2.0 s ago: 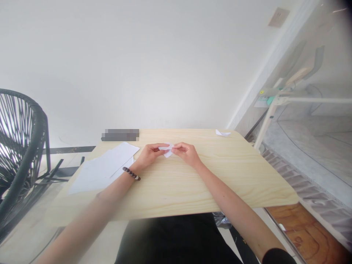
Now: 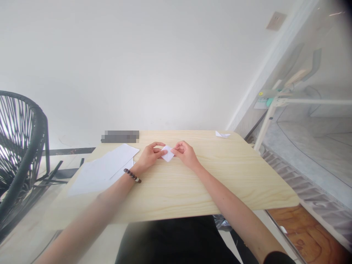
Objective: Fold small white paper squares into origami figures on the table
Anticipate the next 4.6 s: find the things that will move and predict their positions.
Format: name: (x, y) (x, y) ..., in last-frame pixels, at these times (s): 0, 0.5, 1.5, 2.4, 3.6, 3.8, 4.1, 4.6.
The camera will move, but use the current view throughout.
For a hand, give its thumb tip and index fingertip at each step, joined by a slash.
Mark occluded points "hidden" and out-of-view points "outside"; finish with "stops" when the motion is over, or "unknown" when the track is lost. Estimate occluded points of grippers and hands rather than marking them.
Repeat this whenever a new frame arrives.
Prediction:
left hand: (166, 151)/(166, 146) (167, 153)/(168, 151) (167, 152)/(169, 154) (167, 153)/(171, 154) (168, 155)/(170, 153) (168, 155)/(170, 154) (168, 156)/(169, 156) (168, 152)/(170, 150)
right hand: (173, 151)/(176, 149) (173, 153)/(172, 156) (173, 154)/(173, 157) (174, 152)/(174, 155) (173, 154)/(173, 158) (173, 154)/(173, 158) (173, 155)/(173, 158) (173, 155)/(175, 160)

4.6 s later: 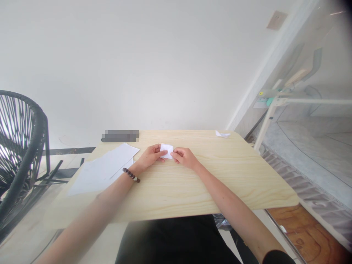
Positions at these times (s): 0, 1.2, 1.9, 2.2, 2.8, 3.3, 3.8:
left hand: (168, 152)/(170, 149) (165, 150)/(167, 156) (169, 157)/(171, 155) (169, 157)/(170, 154) (169, 160)/(170, 157) (167, 151)/(168, 151) (166, 150)/(169, 152)

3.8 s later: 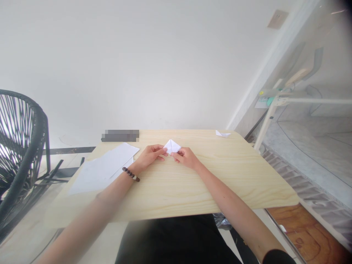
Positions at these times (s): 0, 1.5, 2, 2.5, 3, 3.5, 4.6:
small white folded origami paper: (172, 147) (168, 153) (169, 149) stops
left hand: (166, 150)/(169, 151) (169, 155)/(170, 155) (166, 149)/(170, 153) (169, 156)/(171, 155) (169, 157)/(170, 158) (166, 148)/(171, 153) (169, 156)/(168, 157)

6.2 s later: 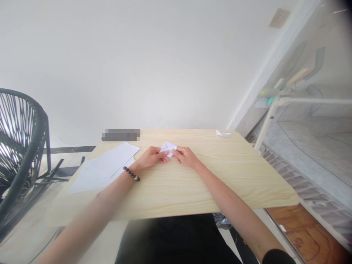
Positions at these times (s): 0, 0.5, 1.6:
left hand: (168, 153)/(170, 159) (166, 149)/(170, 155) (166, 150)/(168, 147)
right hand: (174, 151)/(175, 158) (176, 149)/(177, 157) (174, 152)/(173, 147)

